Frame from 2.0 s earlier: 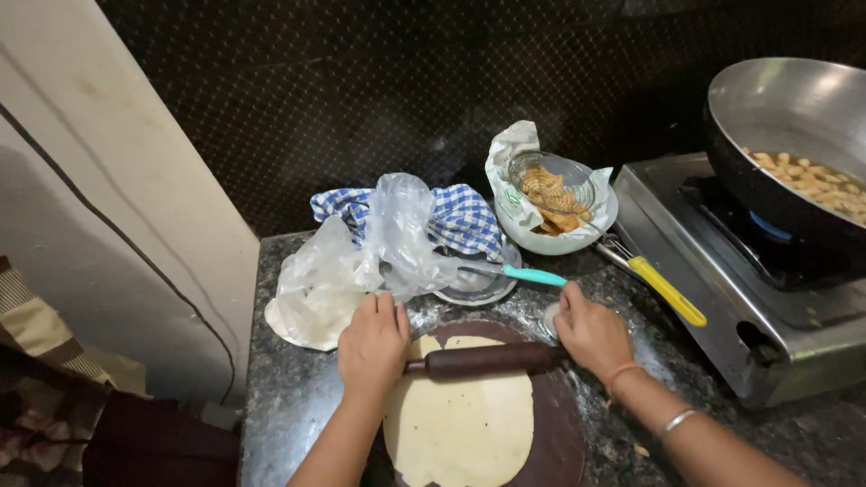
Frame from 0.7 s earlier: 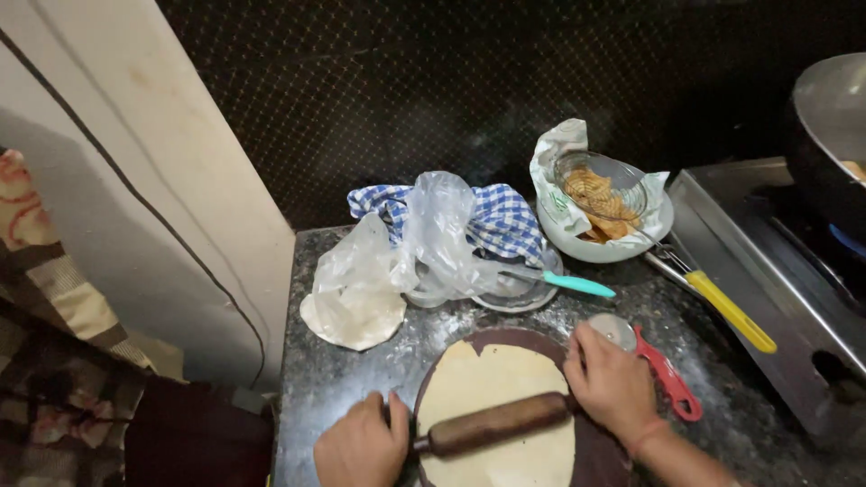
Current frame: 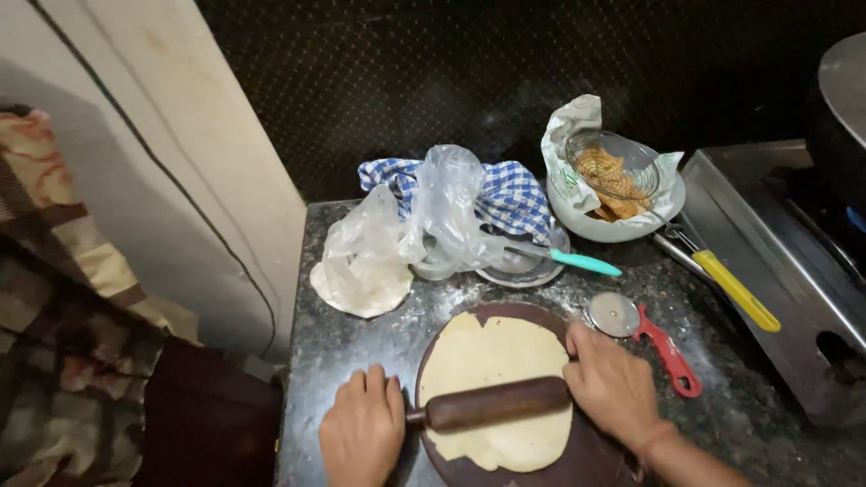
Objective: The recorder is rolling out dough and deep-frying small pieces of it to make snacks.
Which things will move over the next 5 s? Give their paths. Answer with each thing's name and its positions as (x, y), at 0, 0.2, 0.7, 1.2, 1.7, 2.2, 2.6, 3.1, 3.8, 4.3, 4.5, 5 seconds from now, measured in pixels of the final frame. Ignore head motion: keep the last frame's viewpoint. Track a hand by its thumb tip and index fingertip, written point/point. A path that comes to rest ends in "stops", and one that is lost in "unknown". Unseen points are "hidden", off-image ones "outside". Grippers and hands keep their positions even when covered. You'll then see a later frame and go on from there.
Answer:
dark wooden rolling pin: (497, 405) (504, 445) (536, 478) (547, 479) (547, 476) (514, 381) (509, 338) (528, 429) (455, 341) (470, 419) (494, 448) (492, 328)
flat sheet of dough: (495, 392) (497, 400) (493, 400) (506, 413) (486, 391) (498, 376) (498, 359) (498, 371) (501, 372) (487, 367) (488, 372) (508, 351)
left hand: (396, 380)/(381, 387) (393, 431)/(385, 433) (438, 465)/outside (444, 467)/(427, 476) (443, 464)/(428, 462) (424, 341)/(408, 338) (430, 294)/(413, 292) (435, 413)/(423, 418) (370, 312)/(363, 326) (378, 418)/(368, 434) (395, 438)/(382, 475) (412, 269)/(401, 285)
right hand: (572, 362)/(576, 347) (584, 400)/(594, 390) (527, 347)/(536, 317) (535, 347)/(518, 343) (560, 450)/(525, 444) (575, 319)/(585, 316) (563, 277)/(574, 276) (601, 378)/(609, 374) (513, 282)/(519, 272) (540, 372)/(544, 367) (563, 388)/(570, 380) (561, 261)/(571, 259)

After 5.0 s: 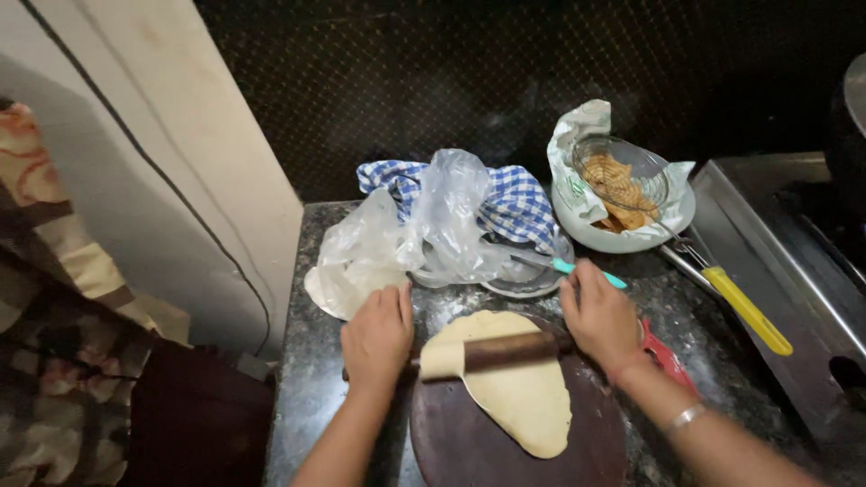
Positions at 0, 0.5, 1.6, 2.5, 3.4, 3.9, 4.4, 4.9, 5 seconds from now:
dark wooden rolling pin: (490, 354) (500, 411) (512, 344) outside (512, 415) outside outside outside outside
flat sheet of dough: (506, 380) (491, 391) (490, 404) (487, 395) (485, 391) (484, 405) (482, 409) (623, 352) (582, 329)
left hand: (406, 288)/(393, 304) (407, 369)/(394, 386) (449, 275)/(436, 287) (434, 472)/(424, 468) (422, 366)/(403, 372) (442, 465)/outside (438, 461)/outside (468, 476)/outside (463, 479)/outside
right hand: (565, 283)/(576, 282) (573, 362)/(586, 356) (591, 290)/(599, 295) (627, 453)/(632, 440) (594, 361)/(601, 355) (549, 372)/(551, 353) (495, 360)/(495, 350) (637, 349)/(608, 303) (565, 388)/(540, 338)

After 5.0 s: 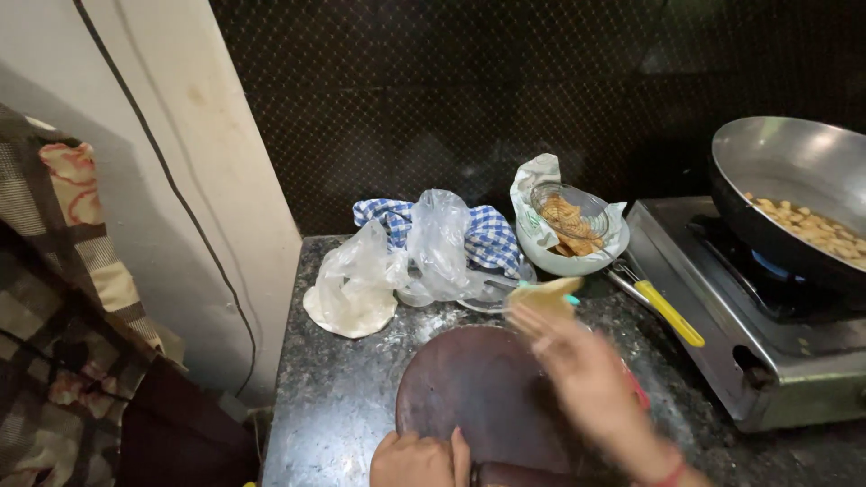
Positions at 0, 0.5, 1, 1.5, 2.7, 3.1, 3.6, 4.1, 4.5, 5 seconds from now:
dark wooden rolling pin: (544, 479) (501, 433) (480, 350) (495, 427) (514, 421) stops
flat sheet of dough: (544, 298) (490, 386) (495, 382) (494, 383) (501, 398) (503, 398) (500, 396) stops
left hand: (457, 438)/(438, 463) (407, 420)/(396, 448) (409, 294)/(400, 306) (411, 404)/(398, 407) (465, 367)/(451, 360) (496, 352)/(472, 323) (507, 358)/(476, 322) (507, 364)/(477, 309) (514, 367)/(481, 308) (497, 356)/(467, 306)
right hand: (533, 338)/(515, 308) (554, 396)/(548, 385) (528, 297)/(536, 293) (560, 388)/(561, 377) (520, 364)/(528, 352) (524, 357)/(528, 344) (528, 368)/(535, 354) (518, 372)/(534, 351) (528, 369)/(530, 352) (512, 371)/(528, 342)

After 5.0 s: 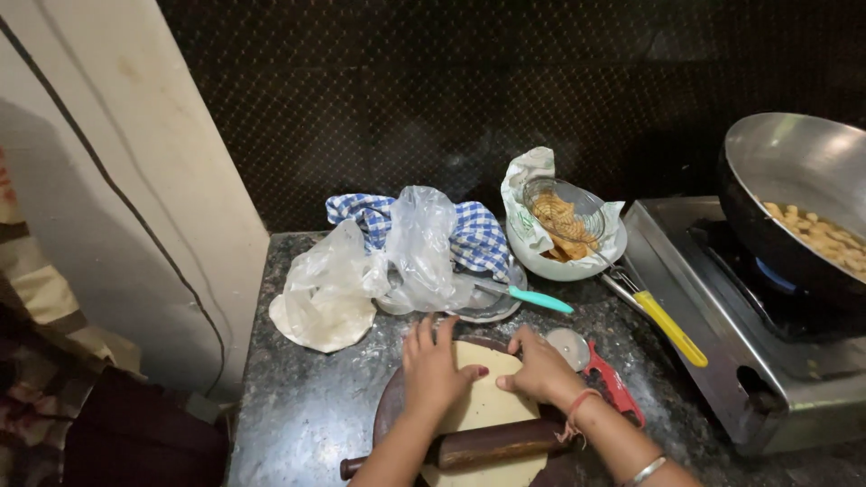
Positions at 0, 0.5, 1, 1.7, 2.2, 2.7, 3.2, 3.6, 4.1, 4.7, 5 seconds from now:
dark wooden rolling pin: (499, 442) (499, 442) (499, 442) (499, 442) (499, 442) (499, 442) (499, 442) (499, 442) (499, 442) (466, 371) (461, 361)
left hand: (484, 372)/(450, 317) (470, 367)/(435, 315) (480, 367)/(438, 319) (494, 384)/(441, 316) (503, 388)/(444, 319) (508, 383)/(447, 317) (513, 380)/(447, 313) (519, 386)/(462, 325) (524, 390)/(476, 325) (378, 362)/(359, 397) (384, 347)/(360, 369)
right hand: (500, 385)/(517, 352) (490, 380)/(516, 349) (486, 381)/(505, 344) (511, 389)/(517, 355) (514, 377)/(524, 366) (524, 379)/(527, 375) (520, 388)/(537, 363) (524, 399)/(542, 383) (554, 406)/(573, 409) (528, 316)/(536, 323) (527, 311)/(533, 311)

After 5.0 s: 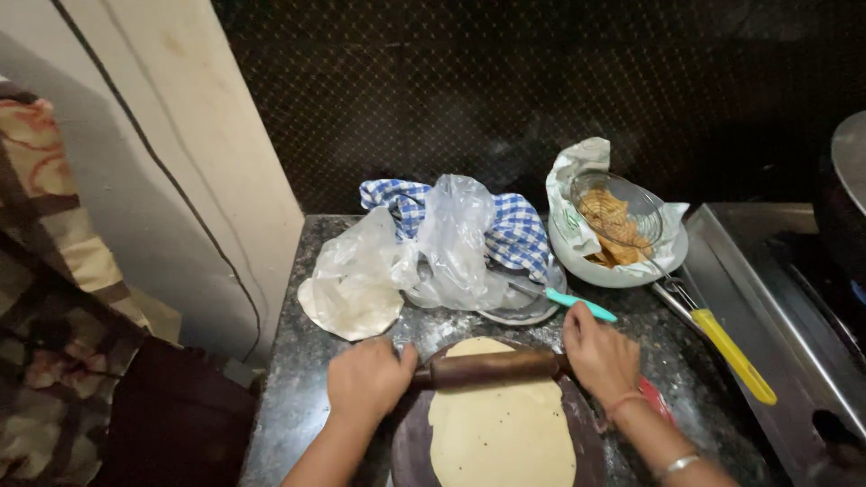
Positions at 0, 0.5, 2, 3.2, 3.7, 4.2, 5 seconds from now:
dark wooden rolling pin: (492, 369) (508, 456) outside (519, 376) (515, 473) outside (472, 384)
flat sheet of dough: (499, 417) (500, 428) (519, 458) (502, 444) (505, 442) (496, 453) (496, 452)
left hand: (410, 345)/(384, 365) (405, 438)/(386, 444) outside (437, 296)/(420, 321) (411, 417)/(400, 413) outside (410, 302)/(398, 307)
right hand: (570, 320)/(576, 320) (596, 411)/(600, 398) (567, 404)/(540, 388) (587, 339)/(599, 339) (601, 460)/(611, 451) outside (553, 332)/(566, 322)

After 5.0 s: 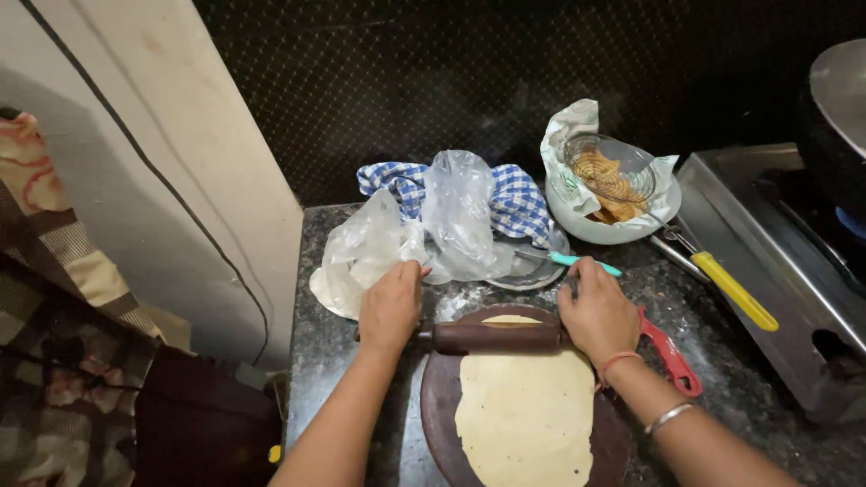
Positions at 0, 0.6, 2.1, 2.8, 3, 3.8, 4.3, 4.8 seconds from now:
dark wooden rolling pin: (497, 337) outside outside (534, 468) (529, 392) (519, 375) (530, 354) (533, 310)
flat sheet of dough: (524, 403) (522, 405) (524, 407) (522, 396) (522, 394) (521, 396) (517, 385) (522, 368)
crumpled clear plastic bag: (460, 216) (460, 216) (460, 216) (460, 216) (460, 216) (474, 295) (466, 265) (492, 239)
left hand: (424, 273)/(412, 280) (385, 459)/(375, 457) (452, 485)/(440, 467) (431, 439)/(412, 463) (431, 339)/(422, 347) (431, 327)/(415, 325) (445, 293)/(434, 292) (460, 237)/(453, 233)
right hand: (565, 286)/(576, 275) (590, 456)/(593, 437) outside/(661, 459) (617, 421)/(628, 415) (610, 346)/(617, 349) (590, 343)/(600, 345) (604, 325)/(612, 331) (600, 281)/(607, 285)

